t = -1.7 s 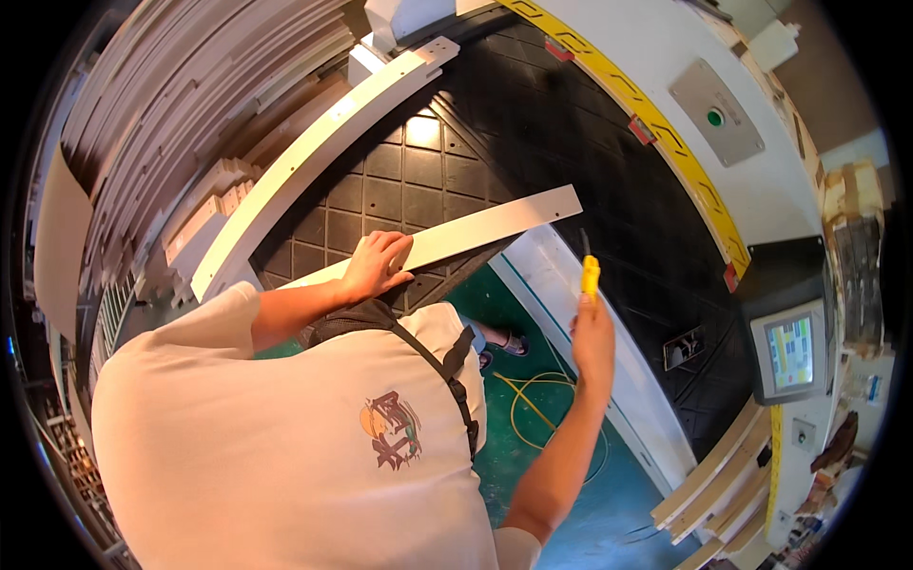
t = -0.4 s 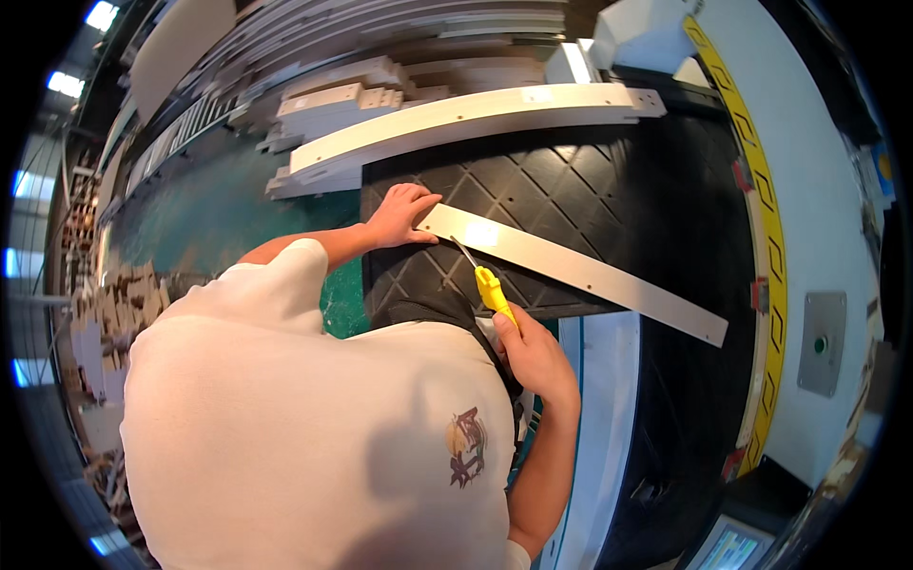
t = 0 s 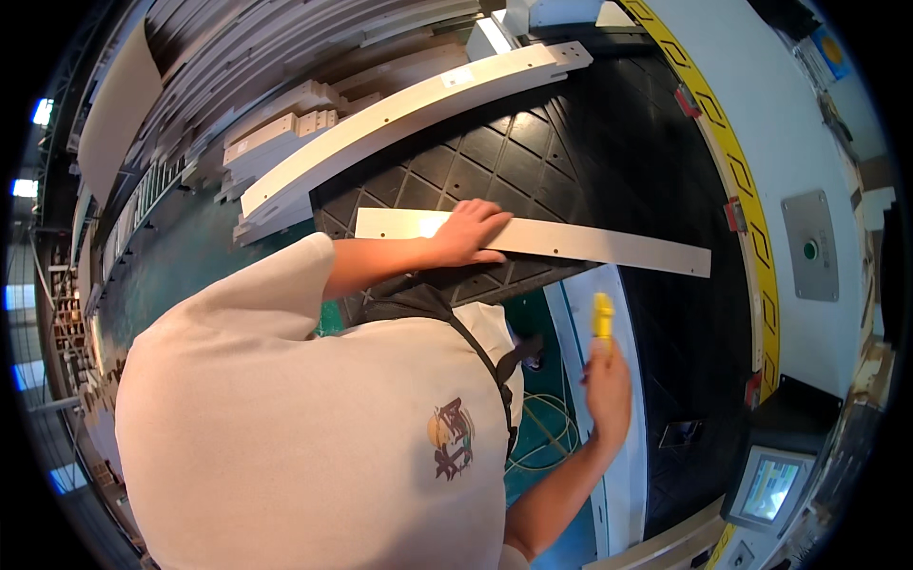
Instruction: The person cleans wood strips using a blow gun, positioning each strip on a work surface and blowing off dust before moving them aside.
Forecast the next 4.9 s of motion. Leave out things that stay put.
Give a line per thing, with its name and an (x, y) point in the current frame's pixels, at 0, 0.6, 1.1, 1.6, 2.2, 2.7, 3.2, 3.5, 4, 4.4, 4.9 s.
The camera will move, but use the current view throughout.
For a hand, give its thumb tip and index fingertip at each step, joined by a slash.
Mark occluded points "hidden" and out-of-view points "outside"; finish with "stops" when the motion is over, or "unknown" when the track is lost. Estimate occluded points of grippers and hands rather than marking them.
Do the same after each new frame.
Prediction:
yellow air blow gun: (602, 316) (630, 337) (676, 345) (585, 327) (506, 308) (578, 391) (619, 410) (658, 390) (648, 413) (613, 388) (596, 394)
pale wood strip with label: (539, 238) (542, 236) (540, 237) (576, 264) (579, 266) (600, 263) (643, 256) (634, 264) (655, 261) (706, 239) (714, 235)
left hand: (500, 257)/(509, 215) (512, 247)/(533, 220) (497, 243)/(514, 218) (551, 278)/(568, 248) (430, 238)/(425, 188) (557, 270)/(584, 237) (646, 267)/(663, 255) (639, 264)/(655, 258) (645, 270)/(673, 270) (702, 258)/(713, 233) (719, 244)/(724, 219)
right hand: (590, 340)/(586, 340) (630, 355)/(610, 366) (675, 355)/(657, 356) (591, 344)/(579, 364) (512, 336)/(505, 329) (565, 413)/(550, 404) (604, 421)/(593, 399) (647, 401)/(632, 382) (634, 413)/(628, 401) (597, 390)/(593, 381) (579, 394)/(572, 389)

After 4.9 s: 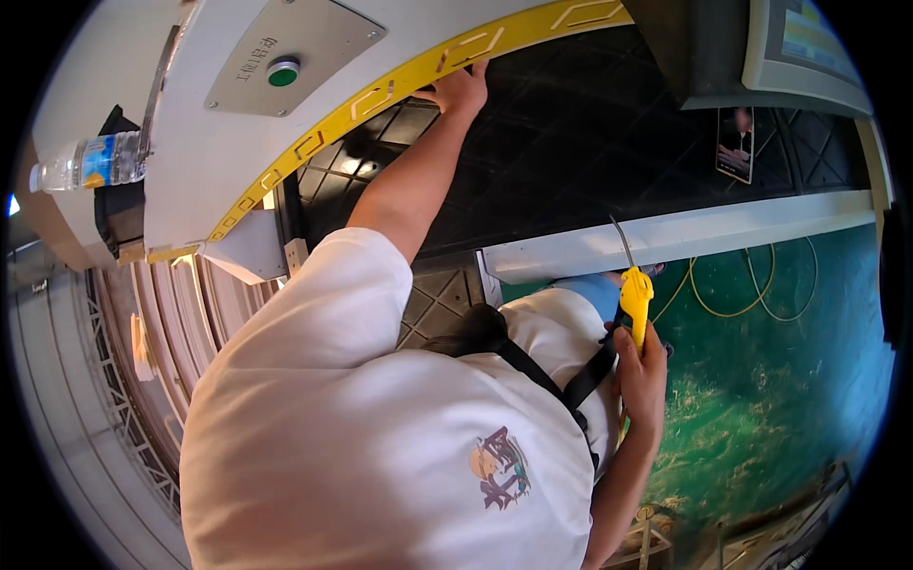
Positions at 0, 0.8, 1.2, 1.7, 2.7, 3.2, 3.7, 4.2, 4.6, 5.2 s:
yellow air blow gun: (636, 298) (632, 302) (633, 303) (629, 323) (652, 360) (667, 394) (665, 455) (662, 469) (664, 482) (652, 487)
pale wood strip with label: (471, 70) (463, 50) (460, 56) (467, 51) (428, 99) (428, 99) (428, 99) hidden hidden hidden
left hand: (485, 59)/(457, 50) (487, 55)/(456, 41) (481, 55)/(451, 38) (486, 53)/(457, 40) (287, 62)/(312, 64) (319, 46)/(316, 55) (603, 134)/(604, 139) (725, 128)/(705, 116) (718, 108)/(713, 109) (733, 138)/(718, 116)
right hand: (621, 330)/(618, 329) (618, 334)/(620, 330) (618, 332)/(623, 330) (615, 352)/(621, 348) (643, 379)/(636, 362) (662, 414)/(650, 387) (668, 478)/(637, 445) (663, 482)/(644, 442) (665, 493)/(640, 462) (659, 503)/(630, 484)

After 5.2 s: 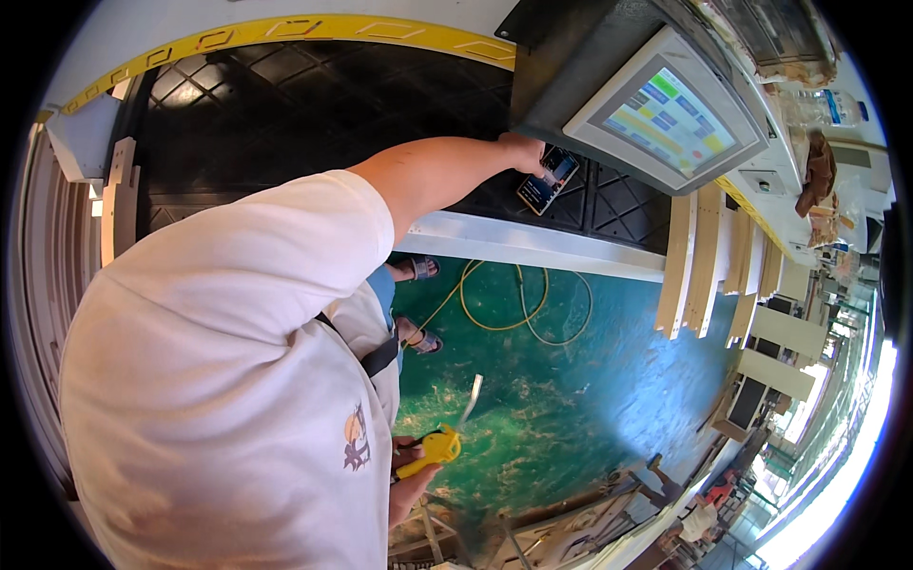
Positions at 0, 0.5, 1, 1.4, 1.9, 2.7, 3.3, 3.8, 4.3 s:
yellow air blow gun: (438, 449) (445, 446) (438, 439) (462, 420) (532, 236) (438, 364) (442, 364) (456, 436) (425, 438)
left hand: (542, 176)/(536, 157) (543, 168)/(535, 160) (546, 153)/(536, 148) (544, 156)/(534, 156) (544, 152)/(536, 150) (535, 162)/(522, 154) (532, 158)/(519, 154) (540, 167)/(531, 158) (530, 178)/(532, 154)
right hand: (449, 463)/(415, 447) (444, 460)/(411, 442) (445, 456)/(407, 436) (462, 433)/(430, 414) (538, 248)/(501, 251) (449, 379)/(413, 366) (454, 381)/(417, 363) (467, 451)/(431, 430) (450, 454)/(417, 439)

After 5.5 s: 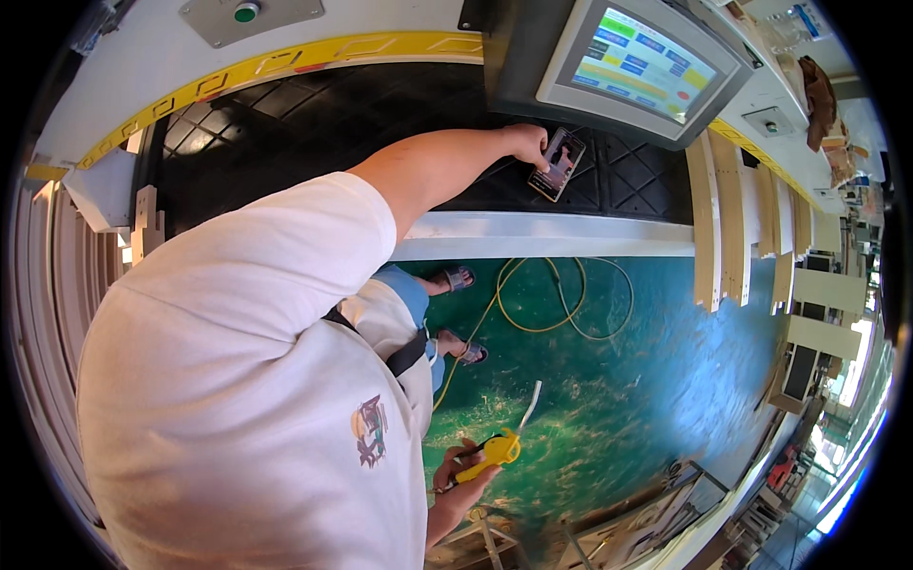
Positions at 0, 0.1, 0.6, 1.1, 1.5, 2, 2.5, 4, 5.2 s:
yellow air blow gun: (498, 452) (469, 451) (486, 451) (454, 452) (481, 452) (476, 447) (466, 452) (489, 352) (403, 290)
pale wood strip with label: hidden hidden hidden hidden hidden hidden hidden (360, 92) (322, 224)
left hand: (546, 173)/(540, 149) (547, 173)/(541, 150) (548, 171)/(541, 149) (547, 171)/(541, 148) (548, 170)/(542, 148) (547, 170)/(542, 148) (546, 170)/(542, 148) (400, 97)/(387, 63) (340, 241)/(309, 209)
right hand: (498, 463)/(458, 440) (486, 464)/(442, 444) (491, 464)/(446, 442) (473, 466)/(431, 448) (484, 466)/(438, 452) (478, 463)/(441, 449) (484, 465)/(445, 451) (472, 377)/(457, 356) (413, 304)/(415, 303)

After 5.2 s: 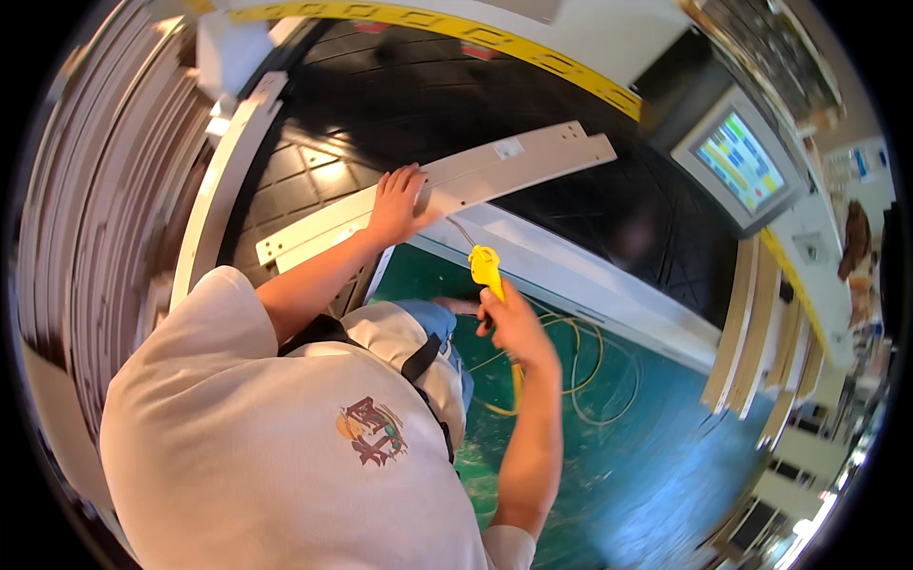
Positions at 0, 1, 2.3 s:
yellow air blow gun: (486, 268) (328, 252) (436, 209)
pale wood strip with label: (425, 188) (423, 172) (415, 172)
left hand: (434, 211)/(420, 169) (288, 252)/(274, 218) (280, 268)/(277, 245)
right hand: (492, 282)/(489, 285) (334, 276)/(346, 289) (434, 241)/(439, 240)

